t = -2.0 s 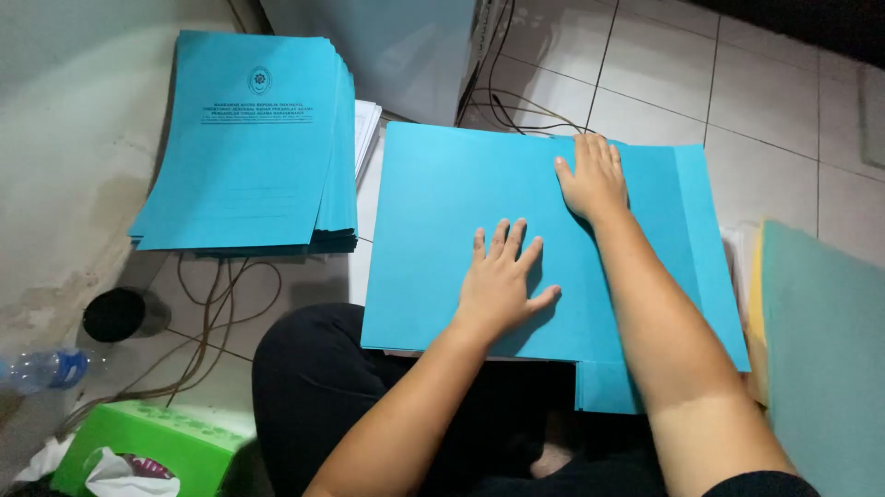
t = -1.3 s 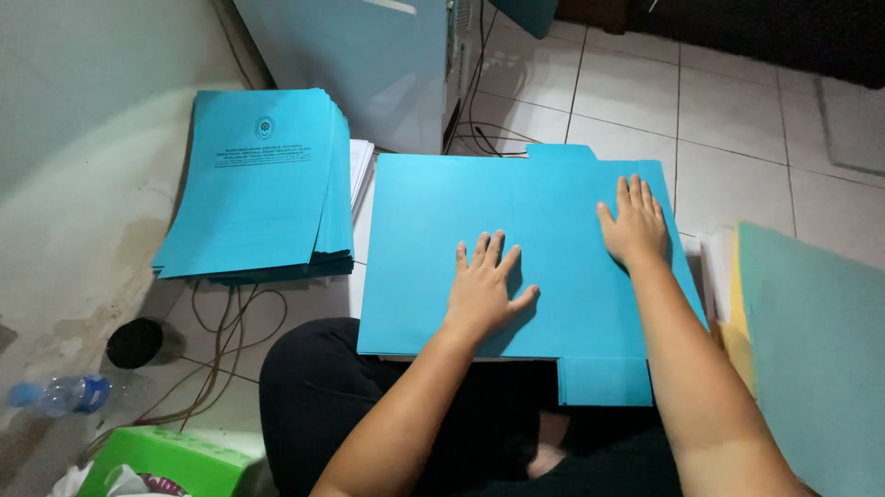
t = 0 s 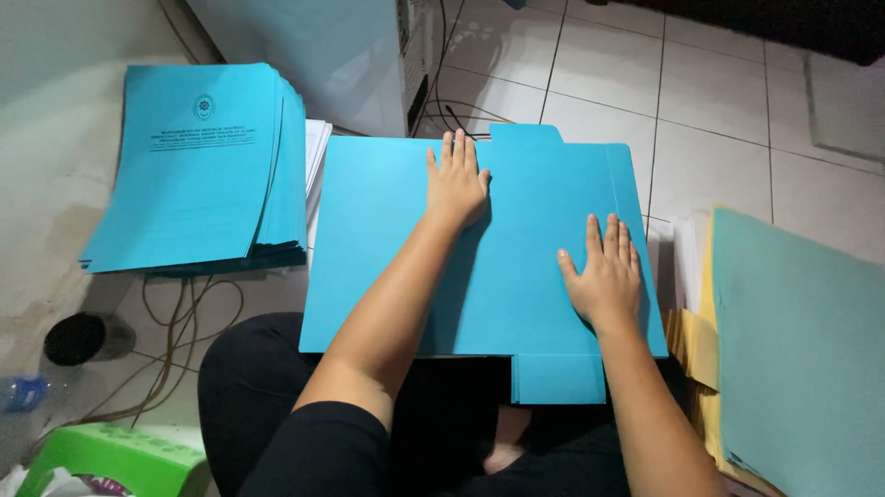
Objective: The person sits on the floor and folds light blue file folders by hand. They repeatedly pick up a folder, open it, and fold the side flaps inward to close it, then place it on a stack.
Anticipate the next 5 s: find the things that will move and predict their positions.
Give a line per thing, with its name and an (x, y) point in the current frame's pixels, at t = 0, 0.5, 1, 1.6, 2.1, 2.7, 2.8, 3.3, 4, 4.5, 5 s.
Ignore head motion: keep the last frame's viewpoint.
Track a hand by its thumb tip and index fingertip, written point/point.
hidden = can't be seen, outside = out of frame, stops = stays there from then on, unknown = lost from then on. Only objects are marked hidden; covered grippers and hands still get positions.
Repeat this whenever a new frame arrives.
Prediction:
light blue file folder: (481, 248) (439, 303) (384, 278) (422, 274) (457, 263) (465, 246) (461, 259) (382, 346) (359, 301) (284, 255) (284, 255)
light blue file folder: (191, 163) (191, 163) (191, 163) (191, 163) (191, 163) (191, 163) (191, 163) (191, 163) (190, 162) (332, 224) (481, 234)
left hand: (488, 169)/(469, 141) (472, 286)/(467, 245) (469, 288)/(461, 247) (476, 294)/(476, 250) (519, 253)/(484, 212) (503, 202)/(486, 169) (505, 254)/(492, 217) (505, 358)/(494, 311) (263, 239)/(246, 247) (435, 273)/(444, 268) (399, 248)/(382, 226)
right hand: (560, 254)/(593, 220) (562, 250)/(594, 218) (458, 206)/(459, 174) (568, 190)/(596, 170) (578, 248)/(608, 218) (582, 248)/(609, 219) (583, 247)/(611, 218) (493, 263)/(502, 226) (474, 264)/(475, 230) (501, 246)/(479, 241) (556, 273)/(566, 230)

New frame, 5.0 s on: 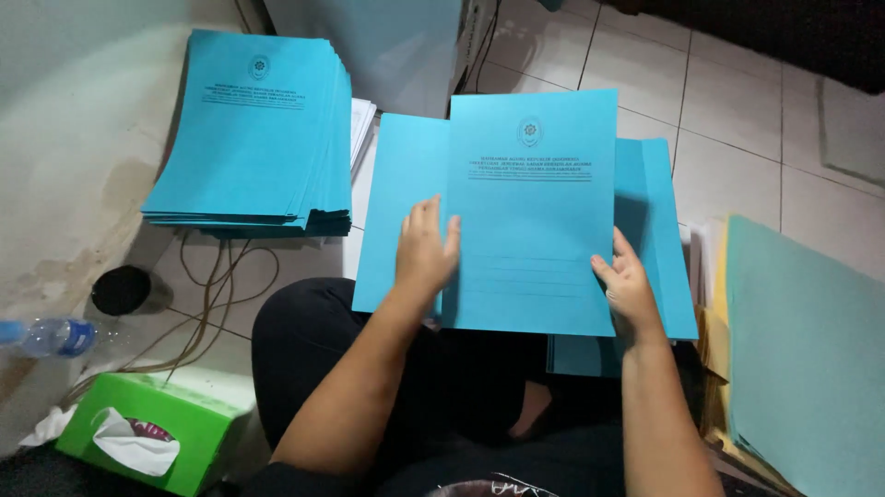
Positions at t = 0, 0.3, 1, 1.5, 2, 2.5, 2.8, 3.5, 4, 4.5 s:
light blue file folder: (530, 214) (605, 185) (524, 225) (520, 224) (521, 225) (520, 224) (516, 224) (521, 221) (537, 224) (530, 226)
left hand: (455, 220)/(437, 199) (482, 222)/(489, 210) (529, 271)/(521, 223) (520, 268)/(519, 226) (521, 270)/(519, 226) (523, 272)/(519, 224) (523, 271)/(519, 224) (506, 253)/(515, 229) (543, 249)/(542, 207) (519, 244)/(527, 211)
right hand: (593, 256)/(605, 218) (662, 246)/(685, 211) (660, 265)/(670, 232) (655, 268)/(670, 240) (660, 272)/(669, 248) (660, 269)/(669, 242) (653, 263)/(666, 237) (544, 250)/(541, 228) (518, 266)/(514, 234) (532, 263)/(546, 221)

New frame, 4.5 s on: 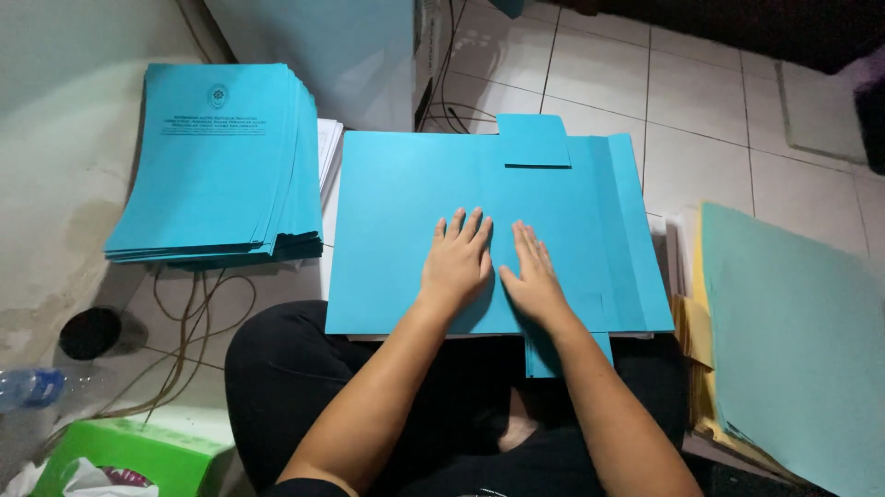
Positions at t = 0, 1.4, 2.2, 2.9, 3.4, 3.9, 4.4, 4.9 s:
left hand: (485, 251)/(490, 218) (500, 255)/(490, 220) stops
right hand: (501, 269)/(512, 226) (591, 244)/(607, 214) (580, 167)/(594, 142) (587, 274)/(591, 253) (572, 343)/(581, 317) (527, 263)/(547, 225) (507, 171)/(534, 165) (514, 135)/(526, 142)

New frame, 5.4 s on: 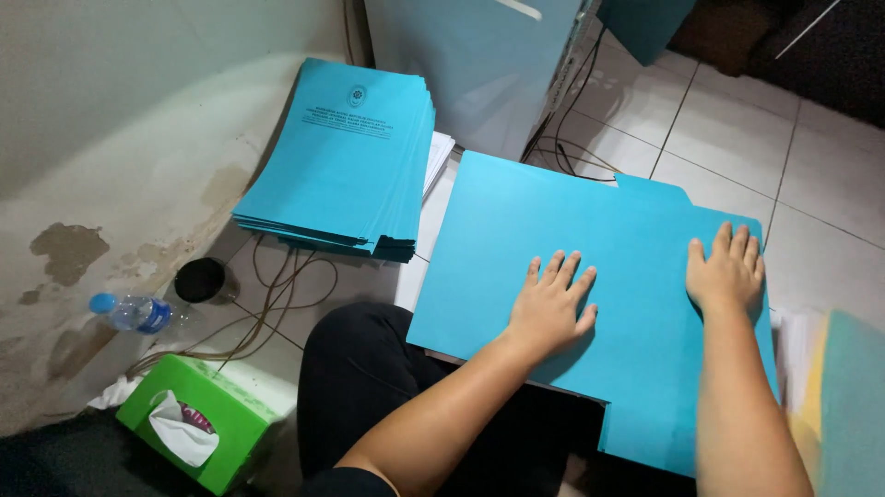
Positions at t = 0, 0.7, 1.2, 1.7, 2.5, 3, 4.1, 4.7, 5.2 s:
left hand: (595, 309)/(593, 268) (617, 267)/(604, 229) (604, 235)/(596, 202) (581, 331)/(575, 283) (579, 322)/(561, 275) (581, 316)/(555, 269) (597, 287)/(594, 248) (530, 270)/(539, 251) (363, 236)/(360, 226)
right hand: (696, 239)/(731, 224) (688, 295)/(735, 281) (686, 293)/(733, 279) (622, 290)/(651, 261) (572, 212)/(595, 191) (707, 294)/(752, 277) (687, 316)/(729, 295) (556, 284)/(570, 251) (556, 287)/(571, 254)

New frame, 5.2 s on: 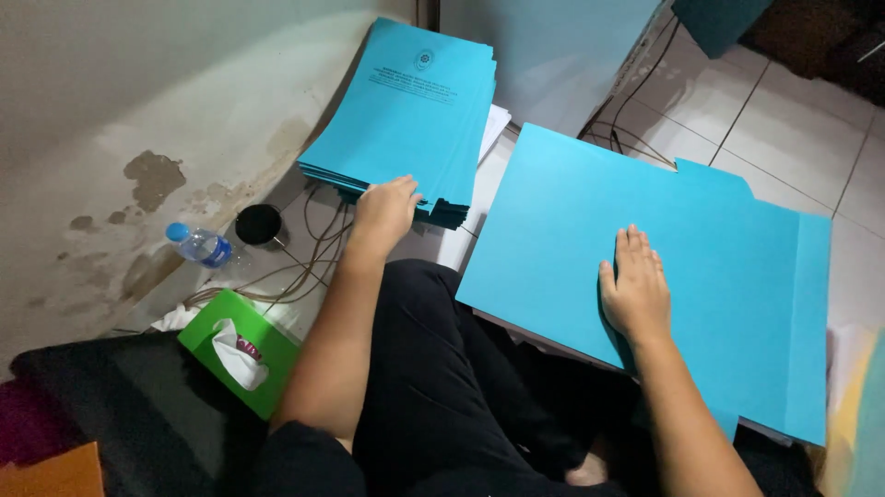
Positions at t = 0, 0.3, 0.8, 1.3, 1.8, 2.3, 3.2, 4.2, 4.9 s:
light blue file folder: (650, 269) (654, 273) (659, 273) (689, 289) hidden hidden hidden hidden hidden
light blue file folder: (404, 108) (404, 107) (407, 133) (552, 171) (641, 263) (637, 267) (633, 266) (637, 259) (641, 266)
left hand: (419, 196)/(416, 186) (408, 198)/(411, 184) (445, 233)/(448, 181) (605, 257)/(634, 240) (627, 300)/(646, 269) (625, 307)/(635, 262) (632, 308)/(633, 258) (614, 299)/(632, 263) (585, 277)/(581, 227)
right hand: (603, 264)/(620, 234) (603, 263)/(621, 234) (602, 262)/(619, 232) (677, 239)/(624, 231) (782, 335)/(809, 313) (775, 335)/(803, 309) (775, 338)/(806, 315) (682, 322)/(675, 301) (609, 316)/(623, 277)

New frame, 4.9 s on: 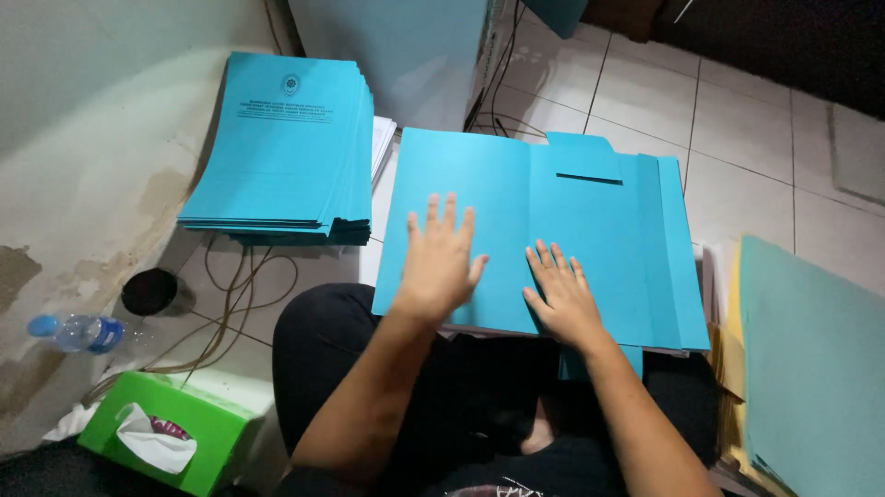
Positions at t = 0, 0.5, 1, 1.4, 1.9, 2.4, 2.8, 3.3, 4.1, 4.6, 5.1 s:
left hand: (486, 260)/(471, 214) (511, 245)/(507, 214) (515, 248)/(510, 214) (521, 252)/(509, 217) (526, 249)/(511, 220) (526, 248)/(511, 218) (527, 247)/(508, 217) (528, 251)/(507, 221) stops
right hand: (522, 289)/(526, 251) (527, 267)/(524, 232) (507, 181)/(515, 155) (524, 212)/(536, 183) (590, 250)/(619, 231) (616, 216)/(643, 193) (617, 177)/(635, 155) (628, 265)/(627, 233) (590, 355)/(573, 275) (558, 350)/(546, 282) (540, 205)/(569, 181)

